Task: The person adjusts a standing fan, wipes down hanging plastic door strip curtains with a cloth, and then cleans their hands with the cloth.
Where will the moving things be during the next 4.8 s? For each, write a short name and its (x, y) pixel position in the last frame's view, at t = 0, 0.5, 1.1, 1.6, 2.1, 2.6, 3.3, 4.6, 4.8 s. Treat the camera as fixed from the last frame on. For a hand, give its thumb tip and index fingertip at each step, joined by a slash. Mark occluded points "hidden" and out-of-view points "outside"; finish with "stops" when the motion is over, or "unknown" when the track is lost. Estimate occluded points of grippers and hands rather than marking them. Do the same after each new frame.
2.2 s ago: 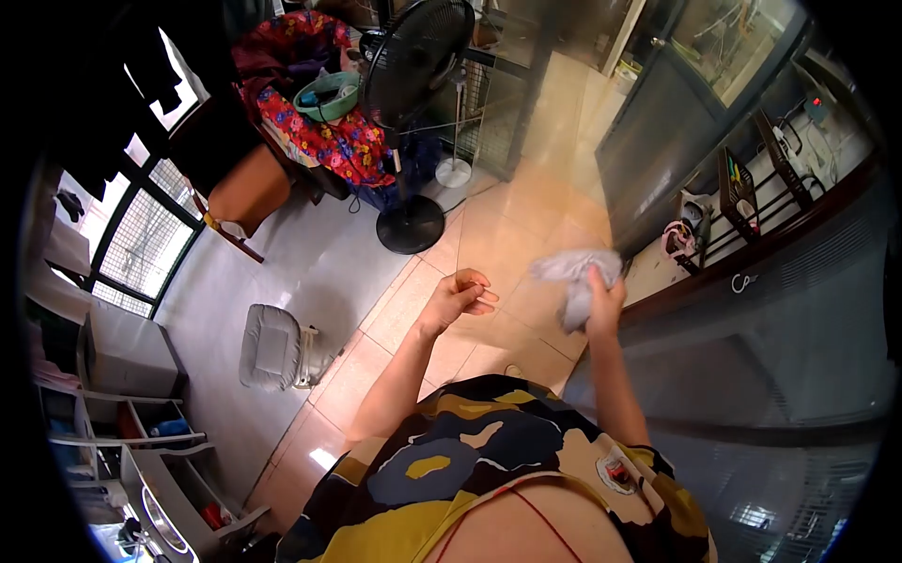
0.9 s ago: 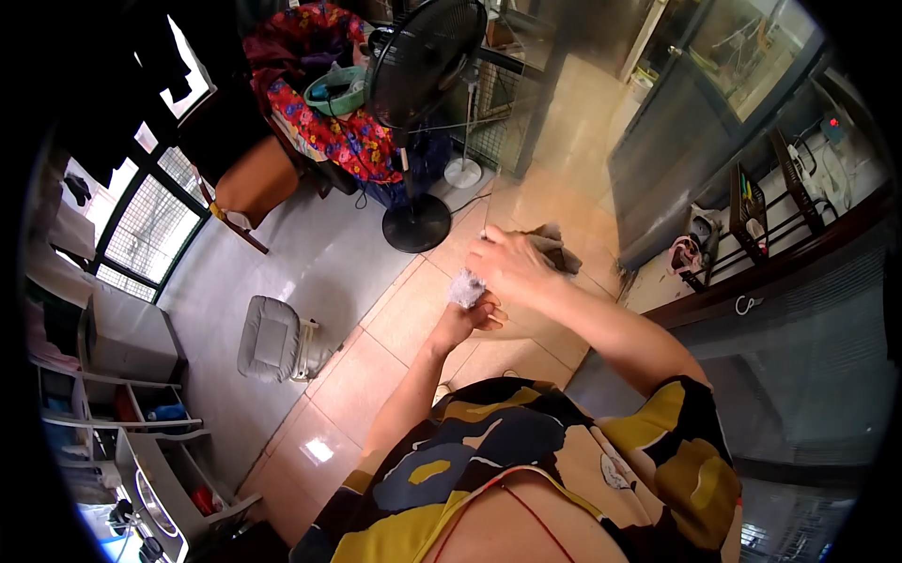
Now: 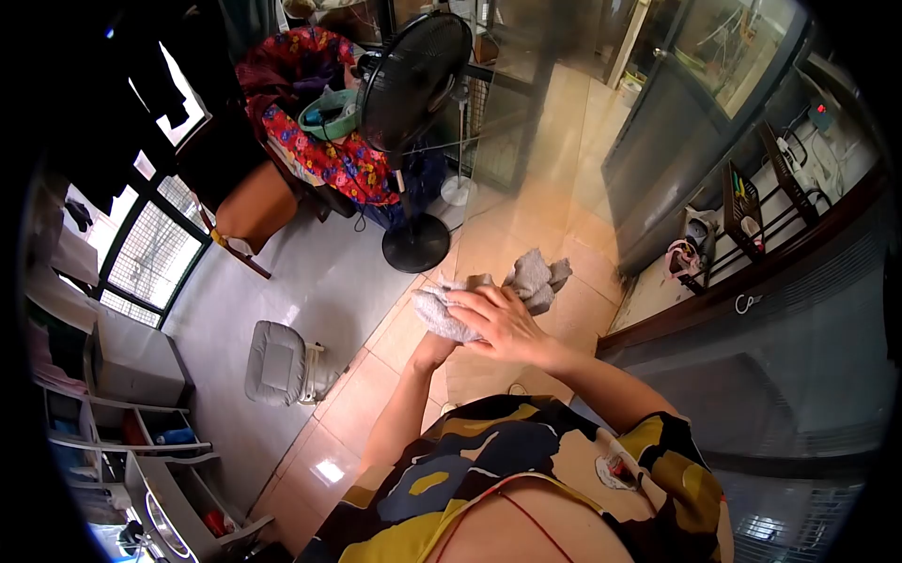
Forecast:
light grey cloth: (472, 296) (542, 121) (466, 260) (587, 85) (572, 71) (513, 295) (487, 303) (511, 181) (517, 195)
clear plastic curtain strip: (536, 225) (527, 249) (554, 207) (534, 216) (547, 195) (535, 196) (523, 220) (503, 264) (496, 264)
left hand: (475, 323)/(478, 301) (482, 335)/(487, 334) (478, 335)/(485, 333) (473, 360)/(482, 357) (469, 357)/(476, 357) (461, 332)/(467, 332) (465, 341)/(472, 335) (447, 343)/(455, 345) (443, 336)/(450, 338)
right hand: (474, 333)/(457, 309) (553, 126)/(561, 109) (506, 257)/(483, 238) (598, 76)/(601, 63) (620, 51)/(569, 37) (544, 249)/(513, 245) (481, 271)/(479, 233) (527, 163)/(504, 158) (531, 190)/(497, 188)

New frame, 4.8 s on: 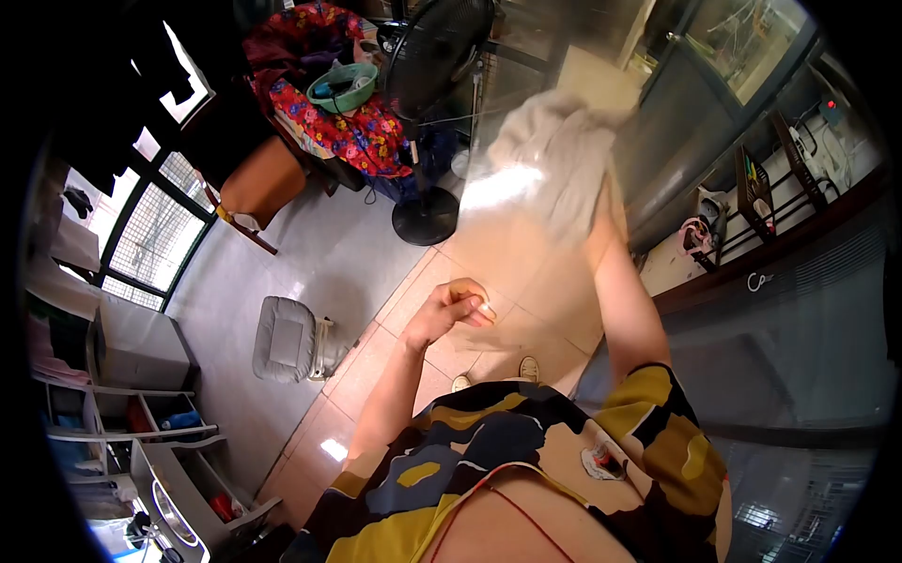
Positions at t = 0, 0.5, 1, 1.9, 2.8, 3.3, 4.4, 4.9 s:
light grey cloth: (560, 158) (571, 247) (586, 192) (607, 252) (525, 293) (533, 299) (436, 311) (500, 250)
clear plastic curtain strip: (536, 225) (534, 214) (517, 238) (571, 209) (544, 193) (546, 192) (543, 278) (554, 282)
left hand: (478, 299)/(485, 301) (475, 296)/(479, 297) (473, 296)/(479, 297) (617, 295)/(602, 237) (523, 263)/(534, 222) (530, 268)/(531, 224) (418, 254)/(437, 259) (495, 250)/(506, 239)
right hand: (573, 154)/(539, 150) (609, 220)/(583, 207) (572, 213)/(566, 199) (591, 275)/(586, 268) (525, 360)/(525, 310) (460, 345)/(494, 305) (542, 368)/(530, 360) (548, 371)/(536, 361)

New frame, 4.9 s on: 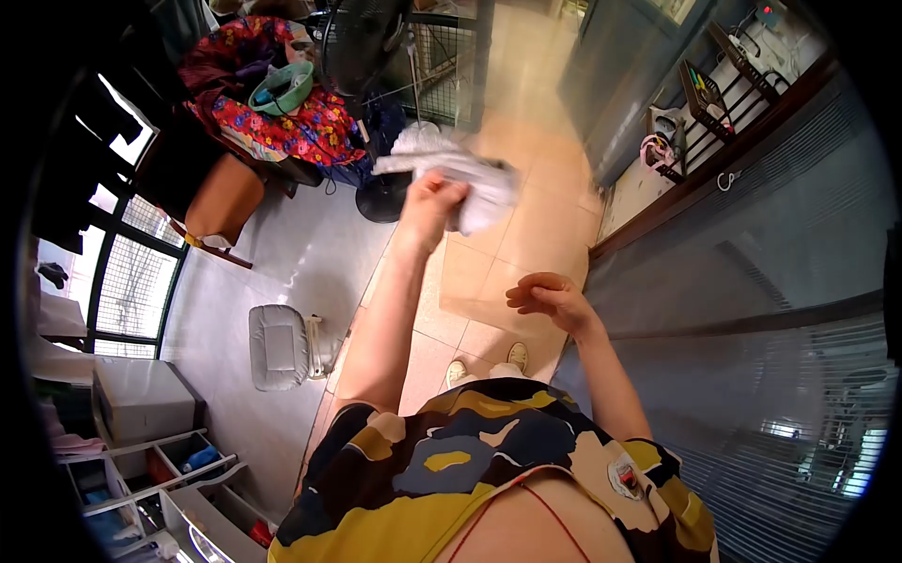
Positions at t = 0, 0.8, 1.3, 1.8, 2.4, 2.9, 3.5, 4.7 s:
light grey cloth: (458, 176) (479, 239) (471, 257) (478, 233) (466, 204) (476, 307) (445, 164) (576, 178)
clear plastic curtain strip: (519, 197) (512, 189) (512, 190) (511, 182) (513, 204) (503, 203) (484, 212) (526, 239)
left hand: (453, 177)/(461, 165) (466, 243)/(467, 228) (466, 226)/(465, 217) (465, 225)/(467, 213) (459, 172)/(459, 167) (461, 308)/(463, 295) (437, 168)/(428, 144) (561, 187)/(595, 178)
right hand: (535, 289)/(521, 283) (521, 310)/(510, 300) (515, 315)/(507, 313) (515, 314)/(509, 314) (506, 312)/(499, 312) (512, 309)/(506, 310) (483, 321)/(476, 320) (521, 337)/(513, 336)

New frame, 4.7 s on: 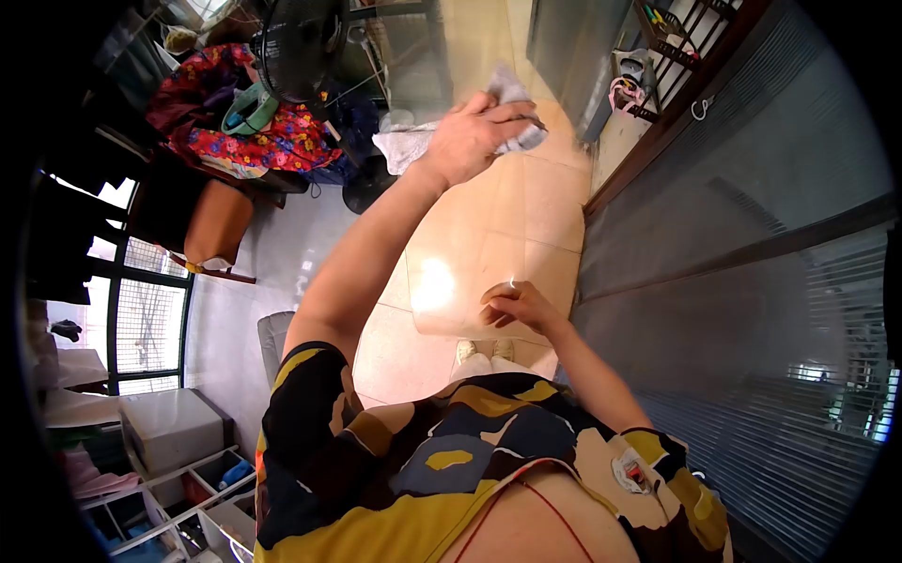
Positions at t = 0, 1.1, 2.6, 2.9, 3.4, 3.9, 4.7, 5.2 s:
light grey cloth: (507, 124) (423, 232) (433, 253) (427, 228) (416, 271) (445, 339) (254, 340) (365, 309)
clear plastic curtain strip: (472, 197) (436, 181) (440, 237) (453, 275) (419, 225) (426, 239) (386, 324) (402, 355)
left hand: (495, 137)/(527, 119) (504, 246)/(514, 240) (364, 201)/(429, 204) (354, 202)/(437, 190) (343, 242)/(406, 230) (397, 309)/(452, 304) (222, 352)/(253, 316) (330, 323)/(319, 273)
right hand: (492, 299)/(485, 300) (474, 313)/(467, 312) (475, 350)/(464, 359) (479, 344)/(472, 353) (472, 337)/(466, 350) (474, 338)/(466, 347) (415, 418)/(405, 408) (424, 424)/(413, 415)

